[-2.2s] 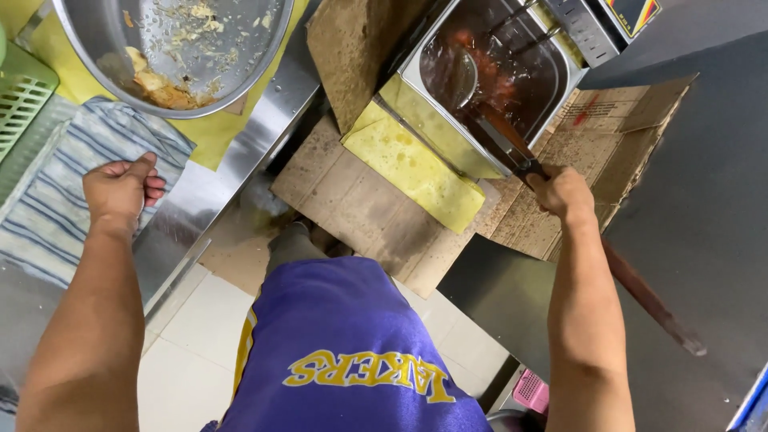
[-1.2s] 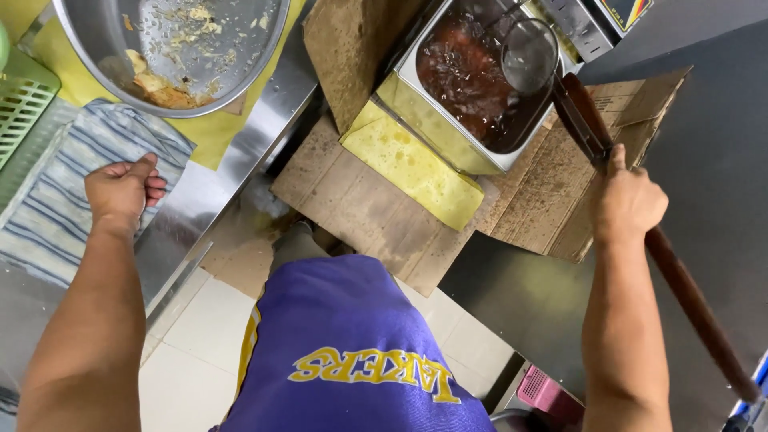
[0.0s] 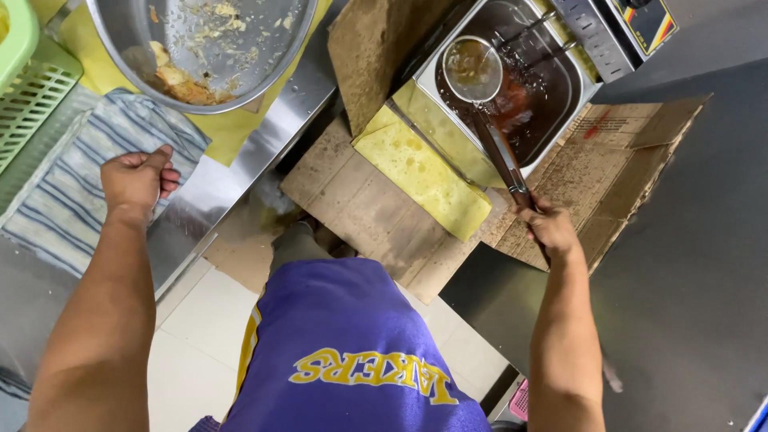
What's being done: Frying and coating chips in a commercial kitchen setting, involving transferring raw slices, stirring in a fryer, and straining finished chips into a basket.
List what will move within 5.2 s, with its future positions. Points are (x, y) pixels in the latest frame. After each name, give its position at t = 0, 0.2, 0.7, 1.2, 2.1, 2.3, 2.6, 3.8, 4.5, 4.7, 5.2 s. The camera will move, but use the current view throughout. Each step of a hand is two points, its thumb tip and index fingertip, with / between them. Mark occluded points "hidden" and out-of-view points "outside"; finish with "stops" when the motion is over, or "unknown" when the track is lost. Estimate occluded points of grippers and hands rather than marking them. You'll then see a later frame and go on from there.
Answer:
mesh skimmer with long wooden handle: (522, 198) (524, 205) (603, 193) (545, 188) (614, 195) (602, 190) (566, 196) (490, 232) (594, 226) (601, 200) (581, 200)
right hand: (520, 210)/(520, 197) (516, 219)/(530, 199) (611, 209)/(613, 176) (533, 203)/(549, 177) (616, 204)/(625, 179) (615, 204)/(608, 177) (553, 214)/(566, 183) (475, 246)/(484, 239) (580, 241)/(608, 214) (605, 217)/(610, 183) (568, 216)/(569, 187)

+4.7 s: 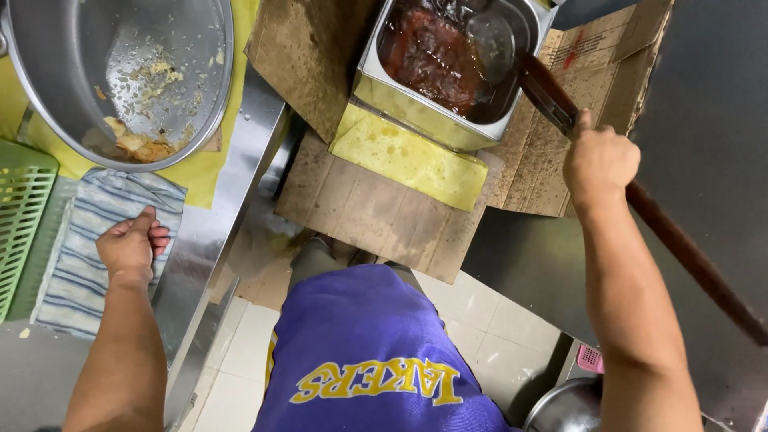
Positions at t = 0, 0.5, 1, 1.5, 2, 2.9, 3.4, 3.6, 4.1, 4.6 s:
mesh skimmer with long wooden handle: (578, 130) (555, 136) (501, 158) (496, 197) (494, 190) (444, 153) (311, 103) (309, 96) (305, 115) (318, 126)
right hand: (587, 146)/(584, 109) (546, 157)/(541, 127) (492, 173)/(504, 154) (485, 213)/(495, 209) (481, 205)/(486, 195) (427, 181)/(446, 133) (334, 132)/(315, 79) (337, 128)/(315, 77) (330, 141)/(309, 97) (352, 158)/(325, 109)

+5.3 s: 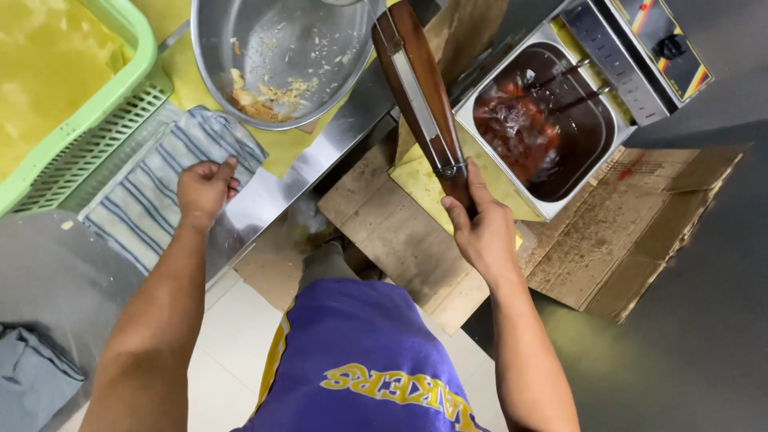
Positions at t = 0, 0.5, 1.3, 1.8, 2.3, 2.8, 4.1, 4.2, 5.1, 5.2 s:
mesh skimmer with long wooden handle: (451, 170) (432, 131) (406, 119) (384, 100) (382, 79) (369, 71) (379, 90) (390, 98) (617, 229) (614, 232)
grease-stained cardboard splash guard: (462, 42) (466, 40) (475, 28) (450, 30) (448, 27) (460, 24) (430, 79) stops
left hand: (233, 163)/(235, 175) (410, 108)/(391, 93) (396, 100)/(386, 85) (390, 71)/(393, 55) (411, 73)/(422, 37) (401, 58)/(408, 48) (373, 215)/(379, 202) (358, 217)/(359, 208) (221, 177)/(223, 196) (220, 177)/(223, 196)
right hand: (445, 204)/(466, 163) (422, 167)/(451, 118) (402, 152)/(426, 101) (383, 136)/(404, 84) (379, 119)/(405, 62) (367, 113)/(391, 53) (382, 123)/(400, 77) (396, 129)/(417, 85) (612, 235)/(627, 222) (606, 242)/(617, 234)

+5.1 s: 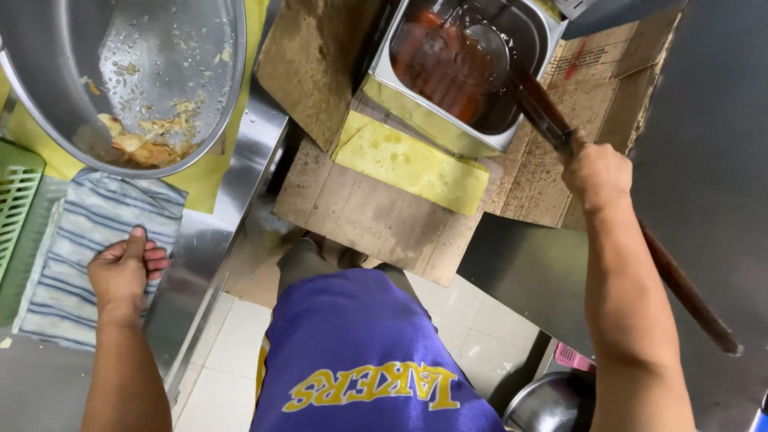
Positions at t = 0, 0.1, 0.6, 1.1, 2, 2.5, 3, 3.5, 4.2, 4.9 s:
mesh skimmer with long wooden handle: (566, 144) (564, 149) (525, 145) (588, 137) (563, 149) (573, 142) (572, 145) (520, 164) (566, 198) (557, 158)
right hand: (563, 152)/(575, 132) (558, 162)/(568, 149) (515, 165)/(525, 146) (584, 153)/(595, 130) (553, 170)/(554, 147) (557, 162)/(566, 131) (576, 154)/(578, 139) (509, 181)/(517, 159) (551, 211)/(575, 194) (551, 177)/(555, 157)

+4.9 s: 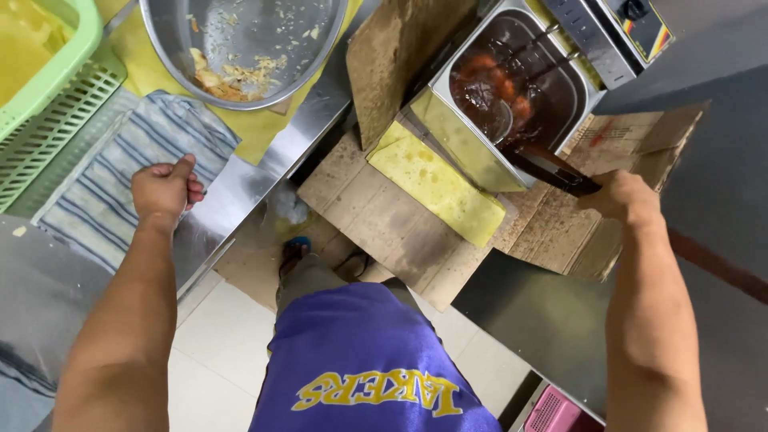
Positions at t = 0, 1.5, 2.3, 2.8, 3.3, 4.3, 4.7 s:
mesh skimmer with long wooden handle: (588, 188) (530, 240) (463, 212) (298, 149) (280, 107) stops
left hand: (193, 154)/(195, 179) (192, 153)/(192, 176) (187, 163)/(198, 174) (192, 161)/(201, 175) (194, 158)/(198, 168) (215, 227)/(216, 226) (148, 288)/(150, 284)
right hand: (577, 207)/(583, 192) (513, 255)/(533, 241) (445, 239)/(476, 210) (314, 197)/(320, 146) (290, 178)/(302, 154) (381, 377)/(385, 376) (363, 310)/(362, 305)

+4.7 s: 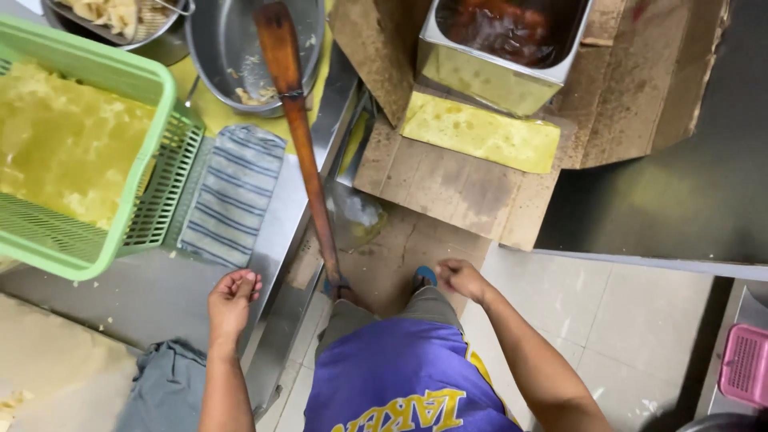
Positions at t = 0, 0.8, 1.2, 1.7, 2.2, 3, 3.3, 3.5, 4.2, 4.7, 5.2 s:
wire fry basket: (120, 17) (120, 17) (120, 17) outside outside outside outside (21, 56) (9, 70) outside (63, 146)
batch of fried chips: (106, 14) (106, 14) (106, 14) outside outside outside outside outside (30, 176) stops
left hand: (251, 275)/(252, 272) (230, 312)/(233, 302) (183, 329)/(192, 318) (162, 312)/(169, 306) (104, 299)/(116, 294) (70, 258)/(58, 254) (81, 247)/(92, 248) (88, 246)/(96, 251) (79, 247)/(92, 252) (75, 250)/(89, 255) (77, 250)/(83, 254)
right hand: (435, 267)/(435, 265) (337, 204)/(361, 189) (189, 44)/(194, 53) outside outside (8, 32)/(23, 40) (97, 128)/(109, 125) (111, 140)/(127, 134) (71, 130)/(84, 124) (76, 119)/(62, 111) (175, 152)/(142, 138)

